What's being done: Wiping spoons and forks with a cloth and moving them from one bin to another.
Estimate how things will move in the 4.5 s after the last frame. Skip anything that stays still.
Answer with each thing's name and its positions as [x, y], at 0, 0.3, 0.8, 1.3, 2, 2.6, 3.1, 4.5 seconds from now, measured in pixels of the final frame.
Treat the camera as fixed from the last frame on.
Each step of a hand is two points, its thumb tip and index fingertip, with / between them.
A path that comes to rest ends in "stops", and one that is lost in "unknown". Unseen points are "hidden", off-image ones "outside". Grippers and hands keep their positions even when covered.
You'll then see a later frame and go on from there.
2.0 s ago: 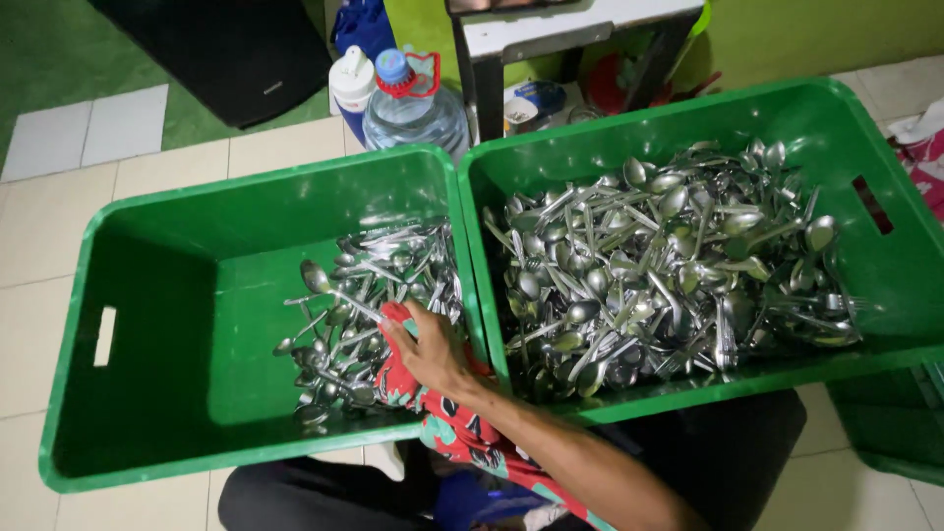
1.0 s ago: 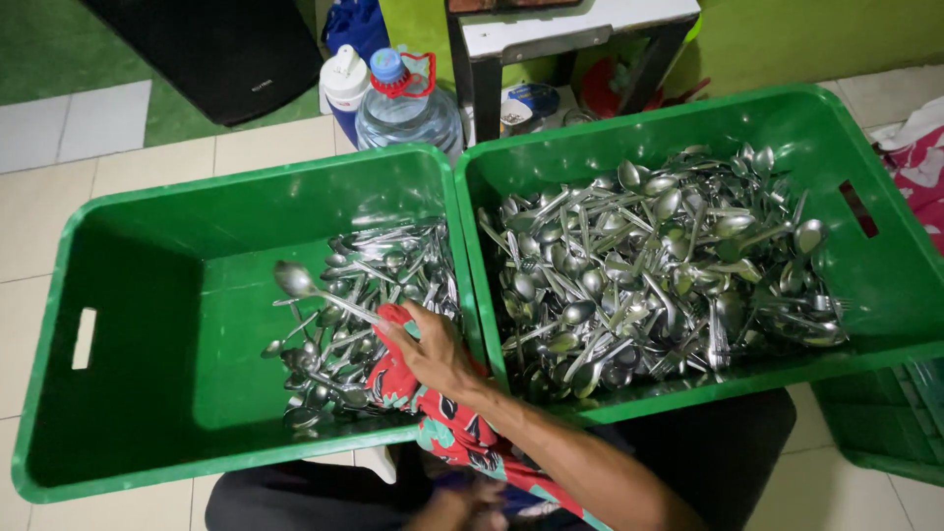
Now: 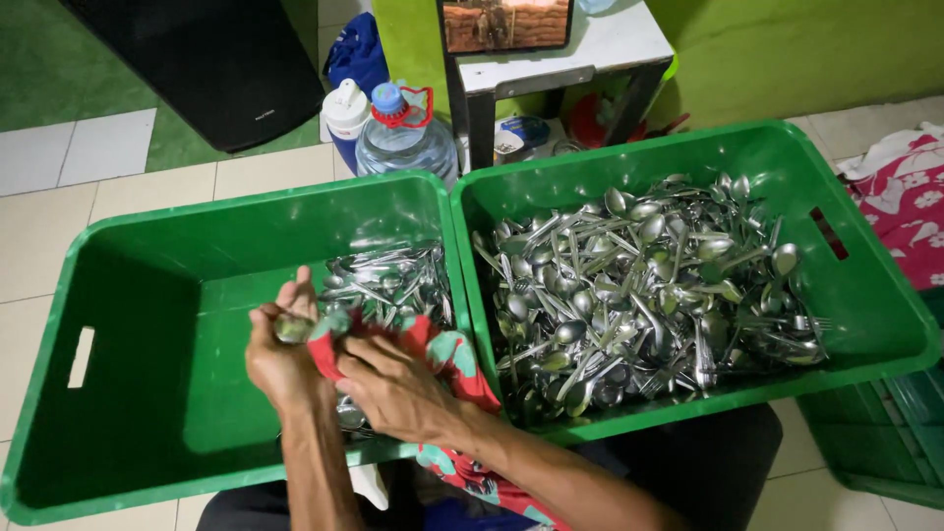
red floral cloth: [443, 386] [442, 434] [428, 369] [454, 408] [420, 453] [449, 422] [439, 423] [450, 433]
steel spoon: [307, 333] [331, 328] [330, 327] [329, 326] [302, 336] [327, 313] [307, 317] [374, 372]
left hand: [254, 313]/[276, 313] [271, 305]/[294, 293] [289, 315]/[318, 297] [306, 309]/[325, 282] [241, 298]/[269, 289] [332, 306]/[332, 276] [313, 317]/[315, 286] [362, 350]/[365, 365]
right hand: [346, 382]/[331, 359] [365, 362]/[376, 363] [358, 359]/[353, 378] [357, 338]/[343, 322] [355, 380]/[363, 406] [358, 336]/[355, 337] [383, 323]/[381, 338] [363, 332]/[363, 314]

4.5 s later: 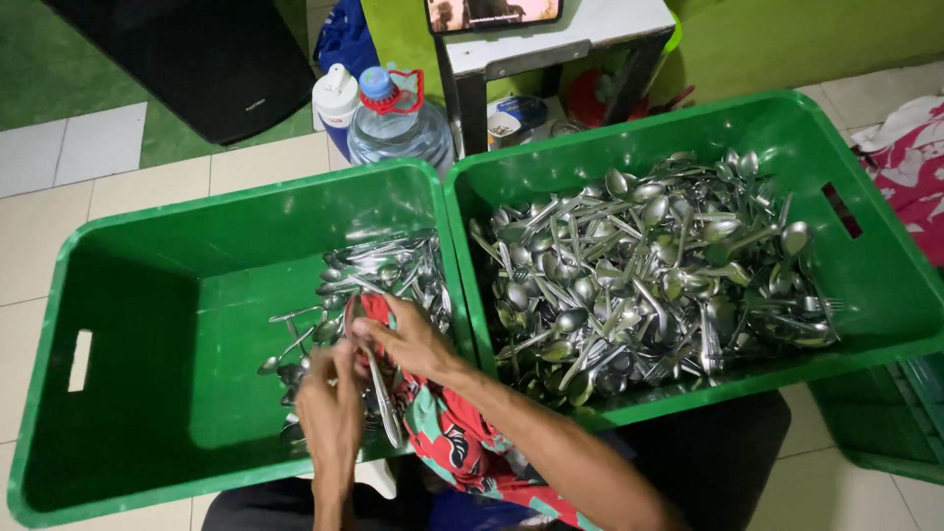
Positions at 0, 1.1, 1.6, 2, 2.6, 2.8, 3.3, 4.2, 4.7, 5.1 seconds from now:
red floral cloth: [450, 428] [444, 436] [448, 443] [419, 400] [428, 424] [409, 435] [417, 416] [501, 363] [453, 366] [447, 344]
steel spoon: [372, 369] [326, 329] [301, 288] hidden hidden hidden hidden hidden hidden hidden
left hand: [358, 347]/[362, 361] [304, 297]/[328, 302] [211, 232]/[217, 211] [285, 350]/[328, 306] [368, 495]/[373, 444] [345, 429]/[359, 391] [384, 407]/[400, 392] [506, 426]/[516, 408] [321, 327]/[320, 324] [331, 273]/[335, 287]
right hand: [359, 328]/[360, 310] [348, 349]/[349, 337] [347, 399]/[341, 377] [381, 346]/[393, 366] [435, 350]/[416, 334] [417, 321]/[412, 313] [421, 379]/[417, 358] [473, 260]/[459, 236] [405, 244]/[402, 238] [402, 242]/[402, 240]

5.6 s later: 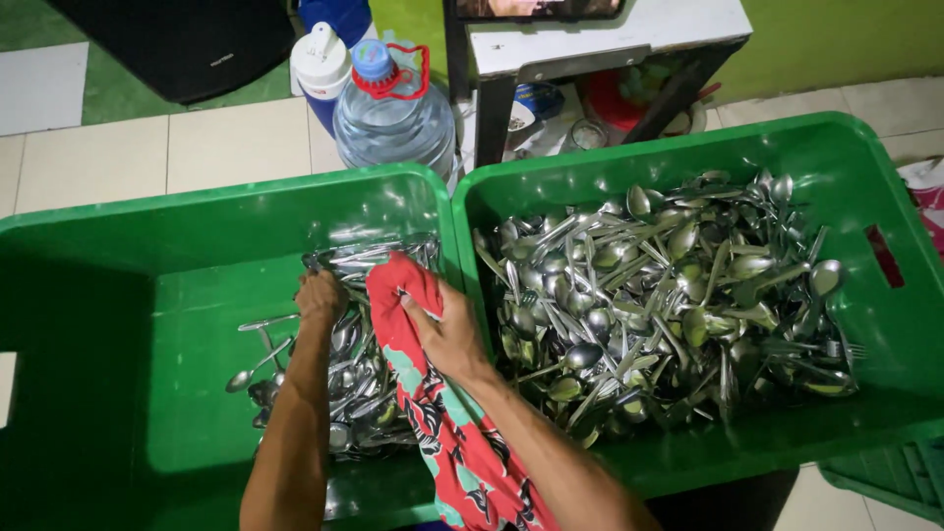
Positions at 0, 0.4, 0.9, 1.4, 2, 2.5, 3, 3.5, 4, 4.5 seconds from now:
red floral cloth: [450, 406] [454, 423] [468, 448] [476, 455] [478, 459] [470, 459] [480, 467] [467, 455] [465, 456] [474, 484]
left hand: [326, 275]/[328, 289] [347, 310]/[348, 317] [300, 373]/[303, 390] [320, 391]/[338, 395] [332, 393]/[348, 400] stops
right hand: [402, 296]/[396, 282] [402, 300]/[398, 285] [390, 314]/[404, 290] [396, 326]/[398, 291] [383, 325]/[369, 304] [383, 327]/[368, 300] [380, 340]/[354, 311] [389, 321]/[377, 286] [400, 313]/[391, 274] [370, 344]/[341, 320]

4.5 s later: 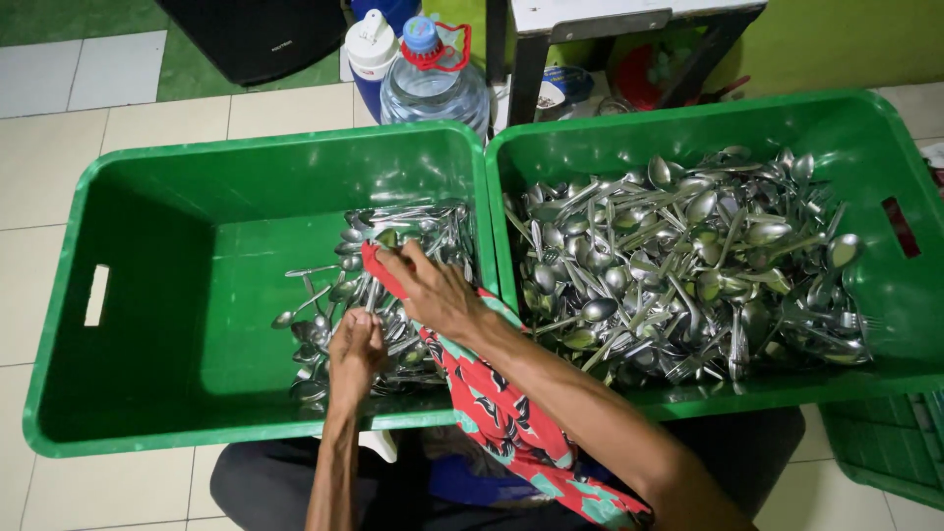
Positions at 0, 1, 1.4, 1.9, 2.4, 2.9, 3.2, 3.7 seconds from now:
red floral cloth: [490, 401] [480, 382] [484, 381] [495, 410] stops
small bunch of steel spoons: [376, 280] [392, 287] [389, 285] [380, 274] [388, 300] [391, 282] [383, 297] [404, 271]
left hand: [363, 315]/[380, 321] [383, 324]/[387, 323] [378, 314]/[388, 320] [371, 322]/[383, 318] [373, 323]/[391, 332] [368, 325]/[384, 342] [367, 328]/[371, 331] [379, 315]/[392, 327]
right hand: [403, 273]/[380, 246] [415, 250]/[400, 228] [427, 256]/[409, 224] [393, 318]/[361, 289] [411, 280]/[392, 273] [405, 285]/[381, 270] [421, 286]/[402, 275] [414, 290]/[389, 266]

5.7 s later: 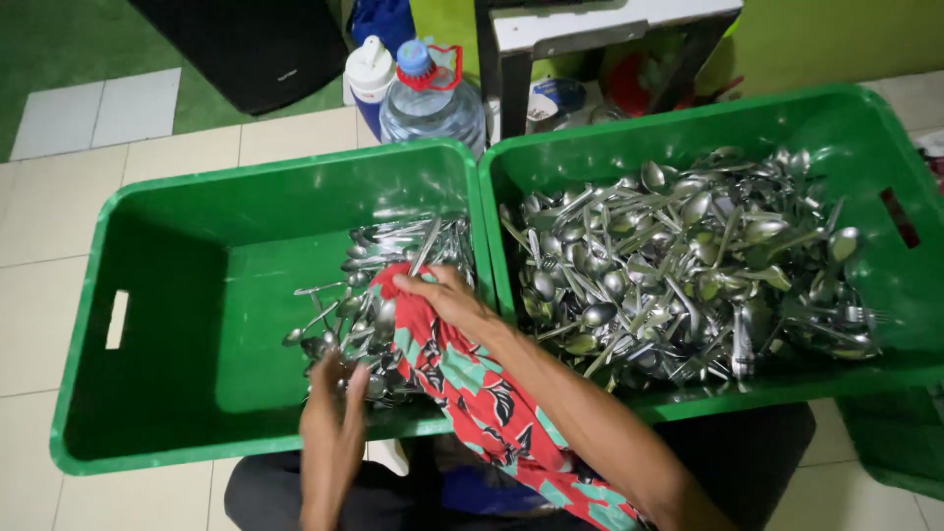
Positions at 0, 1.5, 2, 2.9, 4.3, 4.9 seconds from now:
red floral cloth: [479, 398] [484, 424] [477, 400] [468, 397] [483, 413] [479, 420]
small bunch of steel spoons: [410, 273] [359, 338] [290, 376] [360, 303] [407, 234] [367, 275]
left hand: [365, 381]/[351, 365] [367, 362]/[353, 340] [301, 365]/[292, 360] [347, 282]/[357, 295] [438, 341]/[429, 339] [380, 284]/[399, 286]
right hand: [401, 284]/[408, 292] [378, 315]/[349, 296] [404, 282]/[418, 275] [401, 292]/[403, 284] [424, 266]/[422, 268] [400, 305]/[401, 310]

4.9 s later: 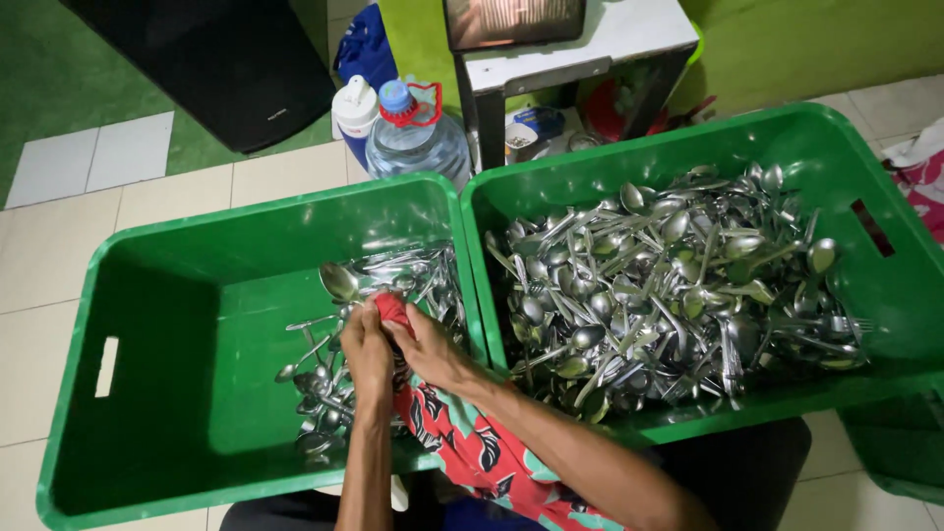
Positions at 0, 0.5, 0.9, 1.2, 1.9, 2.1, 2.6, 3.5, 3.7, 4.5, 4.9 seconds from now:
red floral cloth: [472, 440] [473, 442] [477, 444] [478, 445] [474, 443] [473, 437] [474, 446] [455, 407] [452, 401] [493, 507] [430, 391]
small bunch of steel spoons: [357, 299] [306, 294] [384, 314] [385, 327] [376, 343] [371, 347] [366, 347] [334, 352] [353, 334] [319, 321] [299, 313]
left hand: [370, 308]/[389, 310] [303, 302]/[331, 306] [374, 339]/[395, 345] [378, 355]/[397, 354] [376, 370]/[390, 373] [368, 369]/[392, 366] [369, 373]/[383, 379] [353, 372]/[368, 384] [373, 351]/[382, 361] [480, 445]/[463, 436] [304, 337]/[334, 351]
right hand: [391, 328]/[392, 333] [390, 330]/[386, 334] [395, 317]/[391, 311] [394, 313]/[396, 313] [388, 320]/[372, 302] [395, 304]/[385, 287] [385, 326]/[376, 314] [429, 289]/[423, 296] [423, 284]/[409, 287] [528, 516]/[515, 505] [419, 373]/[409, 331]

